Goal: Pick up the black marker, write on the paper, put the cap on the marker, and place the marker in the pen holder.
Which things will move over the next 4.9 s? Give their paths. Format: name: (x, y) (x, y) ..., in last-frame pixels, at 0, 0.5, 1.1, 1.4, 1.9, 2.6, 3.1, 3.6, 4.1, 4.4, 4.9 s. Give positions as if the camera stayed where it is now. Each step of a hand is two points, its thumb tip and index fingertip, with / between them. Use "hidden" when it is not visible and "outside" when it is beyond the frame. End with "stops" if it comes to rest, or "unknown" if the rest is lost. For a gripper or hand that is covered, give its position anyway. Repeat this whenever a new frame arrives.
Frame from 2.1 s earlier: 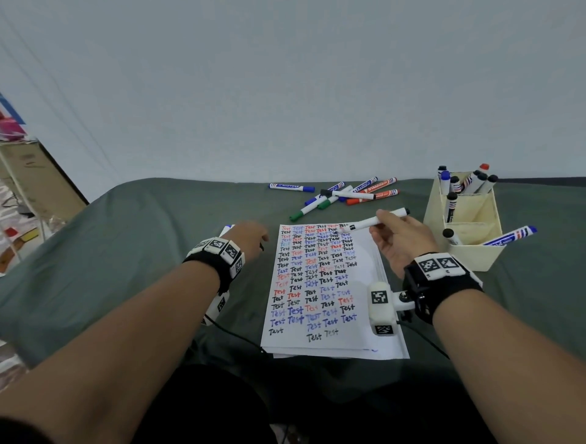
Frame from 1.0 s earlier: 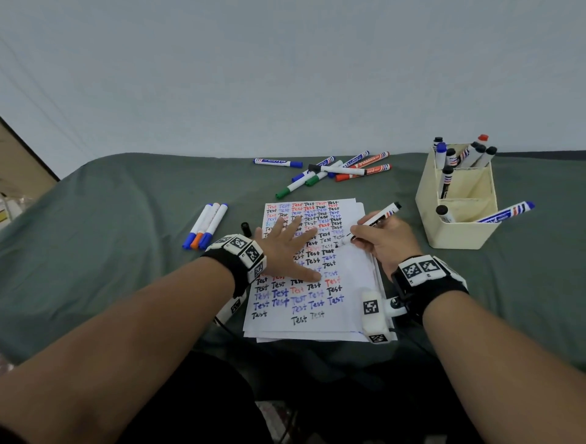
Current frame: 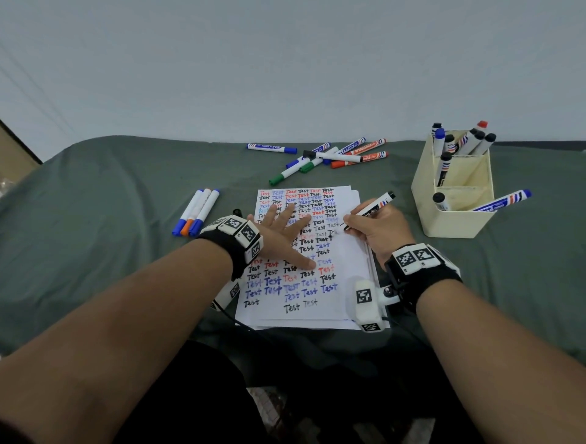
black marker: (368, 211) (370, 210) (375, 210) (373, 210) (377, 210) (378, 209) (385, 208) (368, 208) (355, 208) stops
black marker cap: (237, 212) (237, 212) (237, 212) (237, 212) (237, 212) (237, 212) (238, 214) (239, 215) (303, 197) (320, 198) (323, 199)
left hand: (316, 268)/(308, 218) (316, 269)/(309, 218) (316, 269)/(308, 218) (316, 270)/(308, 218) (316, 270)/(308, 218) (316, 269)/(308, 218) (306, 237)/(300, 202) (236, 218)/(239, 211) (296, 198)/(297, 195) (313, 199)/(315, 197) (316, 199)/(320, 200)
right hand: (343, 218)/(353, 215) (348, 219)/(357, 215) (353, 218)/(363, 215) (351, 218)/(360, 215) (356, 218)/(364, 215) (357, 218)/(365, 214) (364, 209)/(370, 206) (371, 205)/(371, 204) (362, 210)/(365, 206) stops

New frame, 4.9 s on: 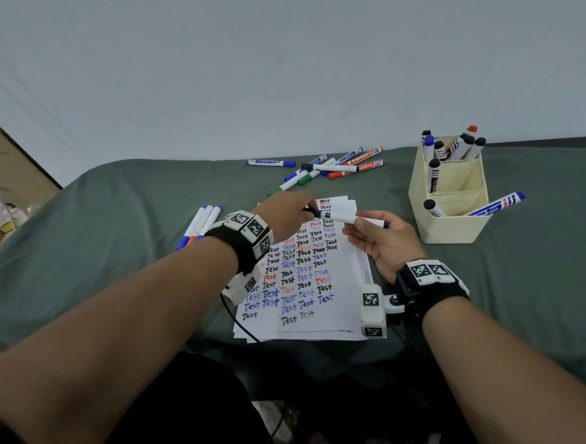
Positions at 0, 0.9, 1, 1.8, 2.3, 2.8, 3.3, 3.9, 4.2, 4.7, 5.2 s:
black marker: (351, 219) (351, 222) (349, 223) (349, 192) (444, 110) (440, 174) stops
black marker cap: (313, 211) (313, 218) (311, 221) (313, 205) (432, 154) hidden hidden hidden hidden hidden hidden
left hand: (311, 212)/(315, 212) (311, 217)/(312, 219) (316, 224)/(310, 216) (317, 259)/(298, 215) (318, 258)/(298, 216) (319, 259)/(298, 216) (319, 259)/(298, 217) (317, 260)/(298, 218) (315, 205)/(289, 209) (313, 167)/(310, 165) (313, 165)/(310, 161)
right hand: (356, 221)/(359, 216) (353, 223)/(356, 218) (352, 223)/(356, 219) (356, 188)/(378, 168) (446, 95)/(438, 53) (434, 141)/(430, 153) (347, 160)/(350, 142) (338, 225)/(360, 199) (333, 229)/(353, 201) (332, 226)/(352, 200) (332, 217)/(353, 192)

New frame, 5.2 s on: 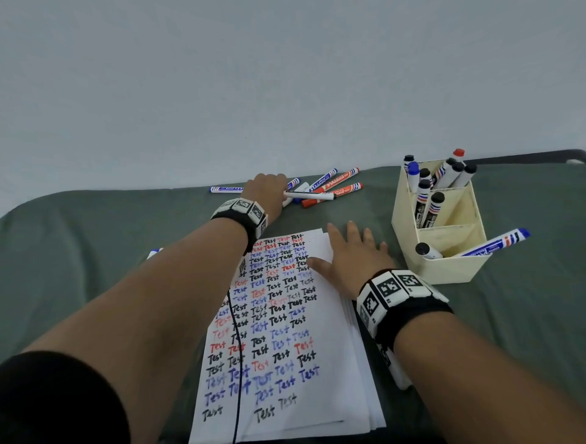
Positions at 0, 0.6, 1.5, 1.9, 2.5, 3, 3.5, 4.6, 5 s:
black marker: (307, 196) (299, 235) (301, 238) (302, 238) (302, 229) (309, 224) (343, 217) (354, 264) (345, 266)
left hand: (283, 193)/(280, 188) (290, 235)/(286, 240) (192, 272)/(196, 267) (200, 267)/(207, 252) (270, 298)/(257, 251) (291, 331)/(276, 264) (287, 333)/(282, 267) (289, 337)/(281, 268) (292, 332)/(281, 268)
right hand: (308, 257)/(330, 223) (317, 240)/(310, 220) (315, 244)/(314, 245) (315, 244)/(313, 242) (315, 241)/(320, 244) (315, 239)/(304, 212) (334, 226)/(326, 209) (323, 279)/(336, 275) (316, 280)/(327, 277)

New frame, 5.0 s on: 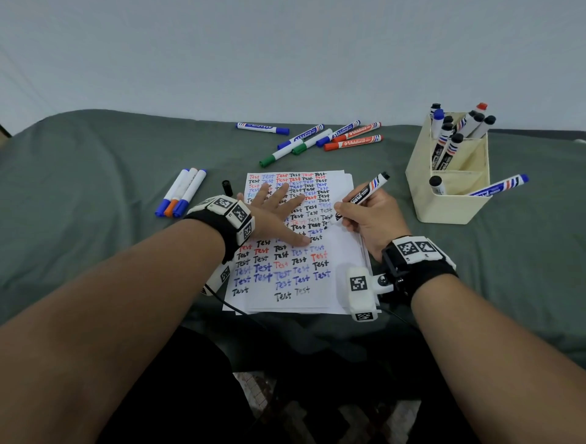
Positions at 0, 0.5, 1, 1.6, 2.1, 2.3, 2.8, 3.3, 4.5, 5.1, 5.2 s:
black marker: (363, 194) (365, 194) (367, 193) (365, 194) (369, 194) (369, 193) (375, 193) (374, 193) (359, 195) (350, 193) (349, 194)
black marker cap: (227, 188) (227, 188) (227, 188) (227, 188) (227, 188) (227, 188) (227, 188) (227, 188) hidden (272, 179) (285, 181)
left hand: (310, 244)/(302, 198) (310, 247)/(303, 198) (310, 246)/(301, 198) (310, 246)/(302, 198) (311, 246)/(302, 198) (310, 246)/(302, 198) (310, 246)/(303, 198) (310, 247)/(303, 198) (248, 192)/(252, 171) (265, 177)/(268, 175) (277, 178)/(280, 175)
right hand: (335, 206)/(346, 204) (335, 205)/(346, 203) (339, 206)/(349, 204) (337, 208)/(346, 205) (342, 206)/(353, 203) (342, 207)/(352, 203) (346, 203)/(355, 199) (346, 206)/(357, 202) (350, 194)/(351, 190) stops

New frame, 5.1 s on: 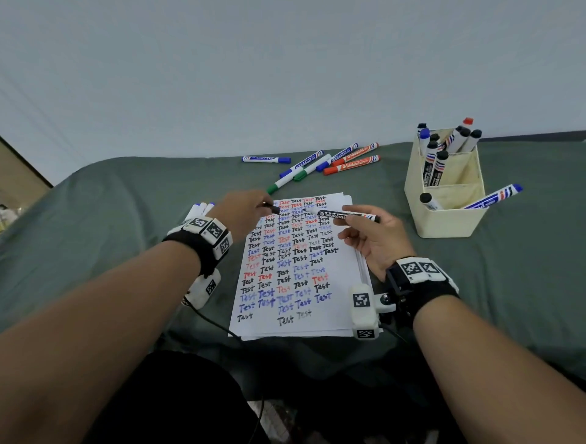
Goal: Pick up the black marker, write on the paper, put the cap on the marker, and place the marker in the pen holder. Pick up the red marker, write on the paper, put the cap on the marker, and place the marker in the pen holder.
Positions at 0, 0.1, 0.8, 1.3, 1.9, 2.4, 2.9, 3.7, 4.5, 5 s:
black marker: (346, 215) (345, 216) (343, 212) (346, 213) (343, 212) (402, 86) (448, 96) hidden (434, 127) (434, 127)
black marker cap: (272, 208) (284, 208) (307, 202) (310, 207) (306, 212) (379, 133) (434, 126) hidden hidden hidden
left hand: (267, 206)/(270, 204) (277, 206)/(281, 203) (297, 201)/(302, 201) (316, 218)/(307, 195) (321, 246)/(299, 209) (323, 244)/(300, 210) (322, 247)/(299, 211) (322, 247)/(300, 211) (322, 247)/(300, 210) (316, 199)/(295, 201)
right hand: (347, 219)/(345, 211) (346, 219)/(344, 211) (347, 216)/(346, 207) (350, 216)/(348, 209) (349, 213)/(359, 198) (407, 72)/(417, 15) (448, 88)/(443, 64) (410, 119)/(423, 86) (335, 226)/(358, 196) (333, 229)/(353, 199)

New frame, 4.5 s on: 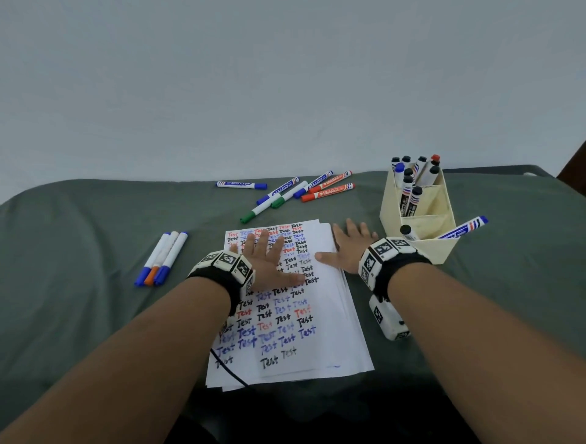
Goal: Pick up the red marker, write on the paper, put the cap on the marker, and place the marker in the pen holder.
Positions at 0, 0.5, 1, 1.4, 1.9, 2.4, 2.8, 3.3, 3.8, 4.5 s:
red marker: (329, 192) (329, 192) (329, 192) (330, 195) (320, 206) (312, 221) (309, 228) (304, 230) (307, 229) (315, 213)
red marker cap: (308, 198) (308, 198) (308, 198) (310, 203) (295, 207) (290, 224) (262, 232) (228, 243) (195, 252) (190, 253)
left hand: (304, 278)/(279, 238) (296, 228)/(274, 229) (310, 208)/(303, 195) (308, 204)/(302, 198) (293, 206)/(295, 209) (300, 226)/(298, 221) (295, 230)/(288, 236) (209, 234)/(210, 231) (190, 256)/(199, 240) (283, 272)/(256, 236)
right hand: (315, 255)/(336, 223) (314, 257)/(332, 226) (314, 257)/(332, 226) (314, 252)/(332, 228) (324, 233)/(335, 209) (322, 224)/(321, 227) (314, 233)/(309, 230) (315, 234)/(316, 236) (315, 233)/(316, 233) (321, 223)/(324, 224)

